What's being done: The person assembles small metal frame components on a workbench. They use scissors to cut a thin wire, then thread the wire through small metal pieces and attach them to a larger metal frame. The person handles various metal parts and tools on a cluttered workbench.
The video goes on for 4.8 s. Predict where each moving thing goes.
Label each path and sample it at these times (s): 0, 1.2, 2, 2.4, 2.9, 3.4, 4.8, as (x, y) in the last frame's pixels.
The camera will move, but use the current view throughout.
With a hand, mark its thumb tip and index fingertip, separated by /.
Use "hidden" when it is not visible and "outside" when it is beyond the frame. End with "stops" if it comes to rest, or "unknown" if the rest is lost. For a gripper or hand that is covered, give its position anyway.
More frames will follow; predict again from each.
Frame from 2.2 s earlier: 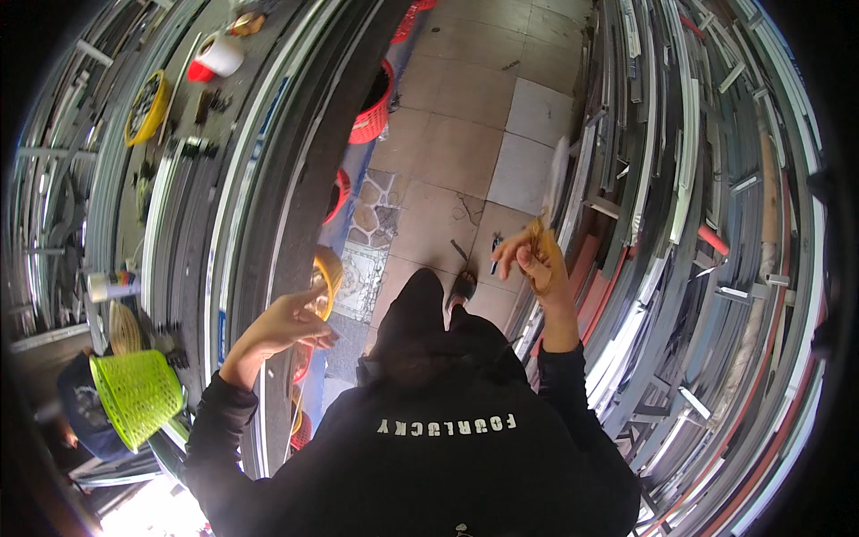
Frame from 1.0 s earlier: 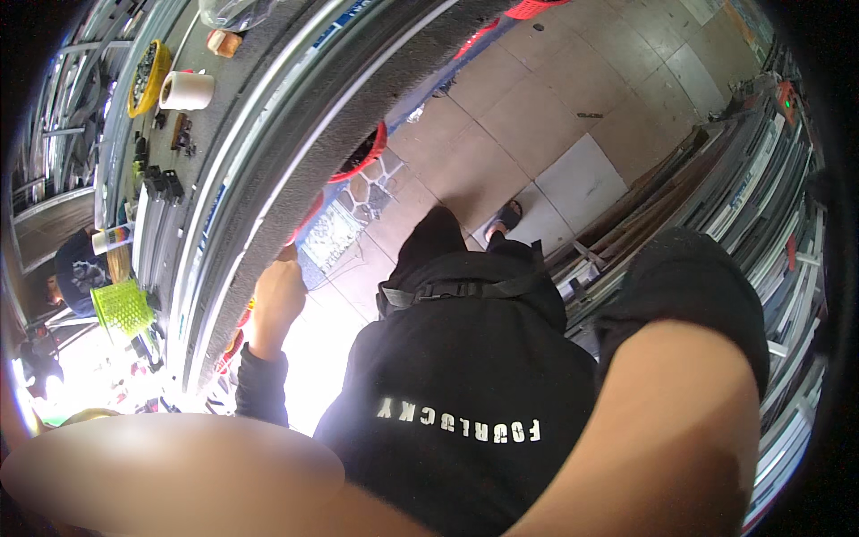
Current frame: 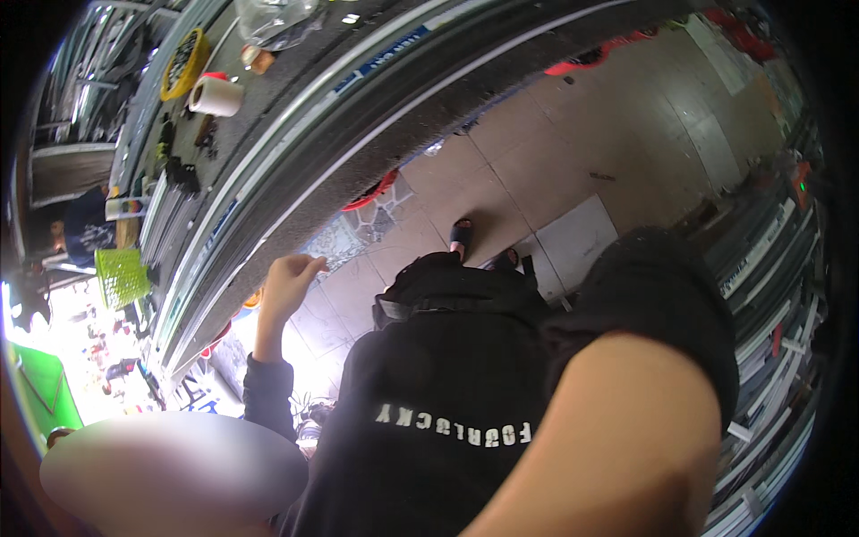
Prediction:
yellow-handled scissors: hidden hidden (110, 428) (133, 380) (174, 320) (570, 219) (554, 88)
thin grey wire: hidden hidden hidden hidden (407, 231) hidden (508, 63)
left hand: (323, 261)/(321, 269) (335, 282)/(341, 292) (369, 270)/(369, 279) (421, 256)/(421, 263) (417, 213)/(417, 224) (513, 168)/(503, 185) (487, 56)/(503, 83)
right hand: (316, 499)/(287, 463) (267, 466)/(243, 433) (261, 487)/(238, 463) (226, 470)/(206, 446) (242, 395)/(232, 366) (541, 260)/(531, 262) (589, 66)/(574, 146)

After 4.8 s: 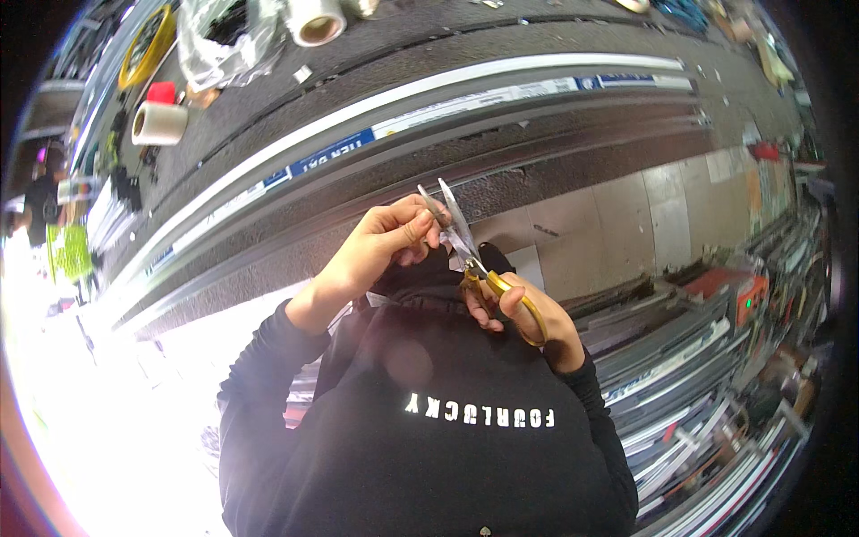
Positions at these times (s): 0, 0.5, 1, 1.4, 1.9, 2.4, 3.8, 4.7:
yellow-handled scissors: (482, 271) (488, 274) (460, 317) (356, 349) (100, 443) (69, 415) (81, 323) (97, 312)
thin grey wire: (446, 226) (434, 247) (417, 325) (316, 366) (229, 456) (194, 492) hidden (99, 348)
left hand: (425, 214)/(431, 246) (421, 246)/(437, 278) (410, 326)/(430, 343) (320, 376)/(345, 384) (224, 510)/(222, 507) (195, 507)/(196, 497) (121, 374)/(126, 375) (97, 352)/(101, 352)
right hand: (521, 290)/(482, 318) (547, 254)/(497, 330) (492, 290)/(508, 344) (349, 332)/(402, 365) (124, 479)/(120, 465) (87, 451)/(84, 450) (88, 338)/(86, 331) (101, 354)/(103, 351)

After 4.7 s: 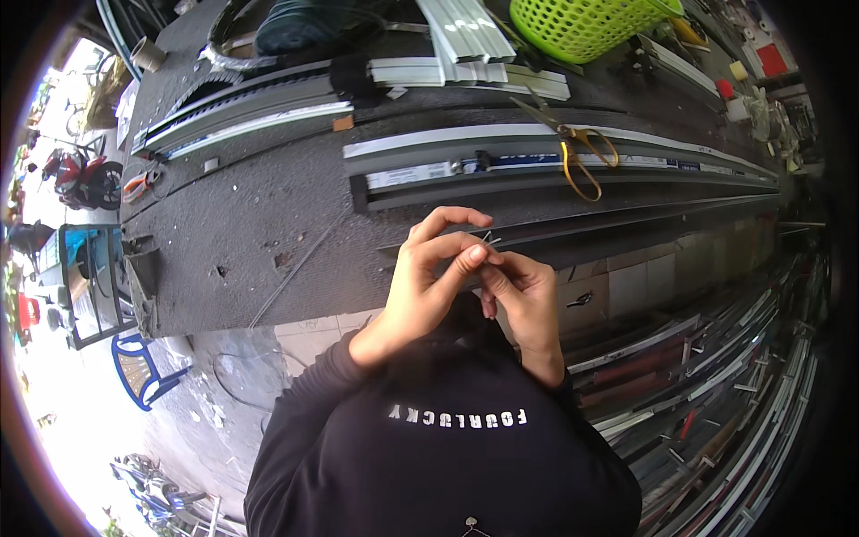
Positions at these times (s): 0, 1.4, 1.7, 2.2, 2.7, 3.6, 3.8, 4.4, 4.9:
thin grey wire: (489, 239) (557, 206) (556, 208) (559, 208) (557, 214) (566, 235) (565, 238) (562, 249) (558, 247)
small black plastic piece: (481, 161) (542, 189) (547, 192) (550, 196) (552, 198) (581, 213) (588, 215) (608, 221) (607, 214)
small silver metal clip: (456, 166) (456, 166) (456, 166) (456, 166) (456, 166) (456, 166) (456, 166) (456, 166) (524, 189)
left hand: (484, 248)/(487, 256) (517, 179)/(515, 167) (525, 186)/(519, 170) (528, 189)/(524, 173) (528, 194)/(525, 176) (558, 223)/(559, 213) (564, 230)/(558, 219) (461, 156)/(445, 149) (510, 188)/(522, 179)
right hand: (481, 265)/(470, 257) (562, 218)/(569, 221) (560, 220)/(568, 224) (564, 219)/(568, 223) (563, 224)/(567, 226) (570, 224)/(561, 216) (580, 226)/(556, 221) (562, 212)/(558, 211) (555, 203)/(559, 197)

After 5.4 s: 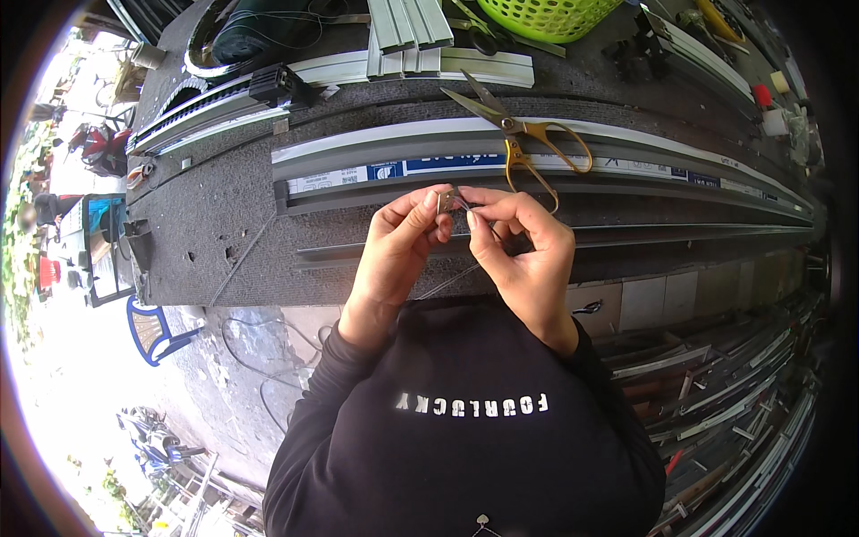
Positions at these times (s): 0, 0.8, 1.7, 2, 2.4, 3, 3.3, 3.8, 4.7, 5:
thin grey wire: (463, 274) (460, 279) (459, 279) (462, 276) (458, 253) (475, 193) (447, 258) (444, 256) (444, 258) (439, 222)
small silver metal clip: (447, 200) (448, 209) (453, 219) (456, 219) (435, 196) (452, 220) (460, 232) hidden hidden (465, 227)
left hand: (424, 198)/(447, 191) (430, 207)/(450, 198) (441, 217)/(452, 204) (448, 222)/(452, 211) (428, 203)/(428, 188) (463, 225)/(471, 193) (444, 232)/(446, 230) (457, 224)/(460, 206) (457, 244)/(445, 225) (422, 221)/(403, 212)
right hand: (469, 222)/(479, 215) (468, 226)/(478, 219) (467, 227)/(474, 220) (466, 226)/(471, 216) (462, 212)/(467, 181) (476, 198)/(467, 201) (468, 199)/(465, 209) (457, 218)/(457, 225) (457, 225)/(455, 242) (468, 221)/(464, 229)

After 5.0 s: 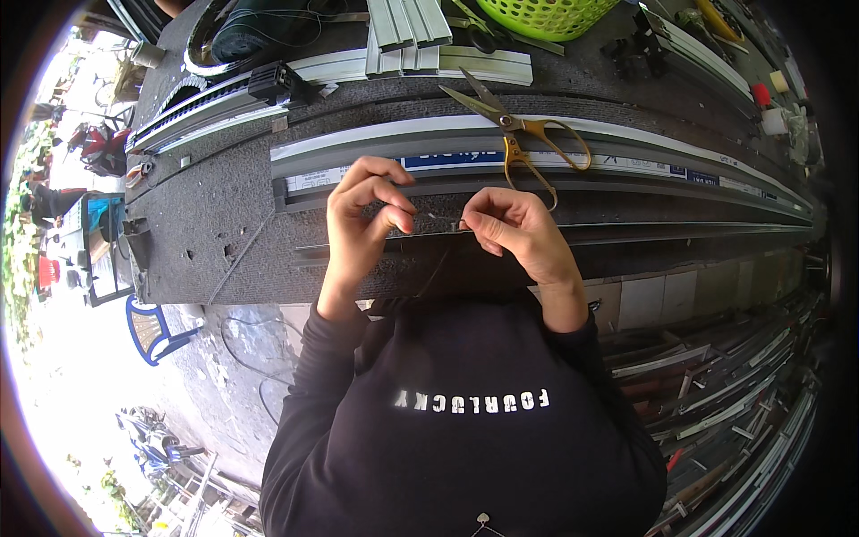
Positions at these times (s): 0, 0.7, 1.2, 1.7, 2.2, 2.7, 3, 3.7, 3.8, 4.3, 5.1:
thin grey wire: (438, 219) (447, 245) hidden hidden hidden (426, 204) (434, 193) hidden hidden hidden hidden
small silver metal clip: (463, 224) (447, 205) hidden hidden hidden hidden hidden hidden hidden hidden hidden
left hand: (421, 218)/(402, 209) (453, 203)/(436, 182) (435, 229)/(436, 219) (429, 194)/(446, 179) (436, 223)/(420, 210) (384, 170)/(377, 188) (387, 160)/(395, 158) (415, 218)/(408, 200) (409, 220)/(405, 204) (411, 214)/(406, 202) (376, 187)/(361, 167)
right hand: (467, 218)/(462, 226) (450, 220)/(453, 210) (441, 201)/(441, 212) (439, 198)/(436, 195) (437, 226)/(431, 223) (452, 215)/(448, 221) (459, 211)/(453, 215) (456, 187)/(453, 189) (447, 195)/(442, 193) (449, 191)/(442, 191) (441, 180)/(442, 168)

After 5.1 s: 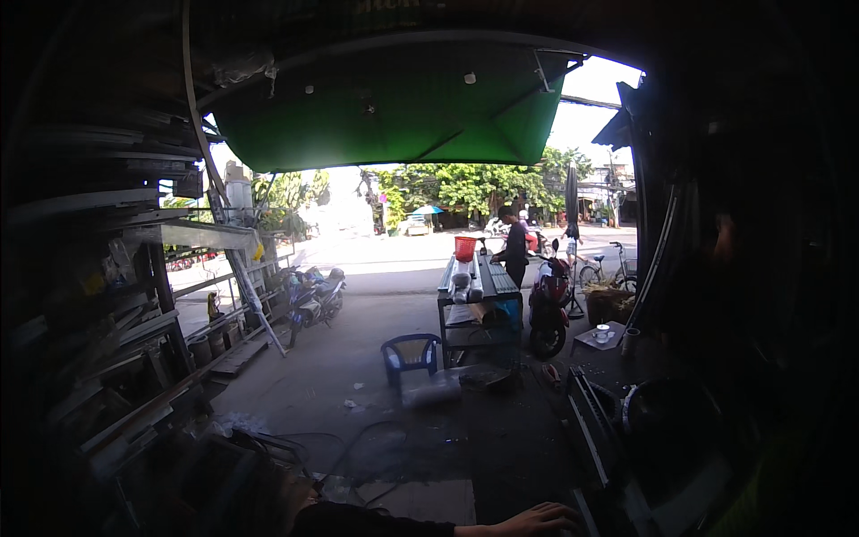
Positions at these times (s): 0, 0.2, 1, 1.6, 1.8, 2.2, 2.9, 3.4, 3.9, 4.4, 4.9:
long beige strip: (200, 128) (200, 128) (200, 128) (215, 109) (187, 122) (193, 151) (159, 181) (112, 231) (81, 239) (72, 215) (144, 231)
long beige strip: hidden hidden hidden (131, 72) (131, 72) (131, 72) (131, 72) (131, 72) (131, 72) (120, 51) (207, 173)
left hand: outside/(576, 535) outside (153, 523)/(163, 518) (113, 500)/(124, 495) (71, 380)/(84, 382) (107, 131)/(102, 136) outside outside (130, 61)/(118, 52) (106, 89)/(107, 78) (156, 144)/(144, 134)
right hand: outside outside (211, 205)/(232, 165) (204, 121)/(208, 125) (178, 150)/(181, 159) (195, 205)/(203, 224) (247, 416)/(243, 414) (254, 472)/(234, 456) (103, 114)/(117, 129) (93, 111)/(77, 131) (235, 295)/(226, 305)

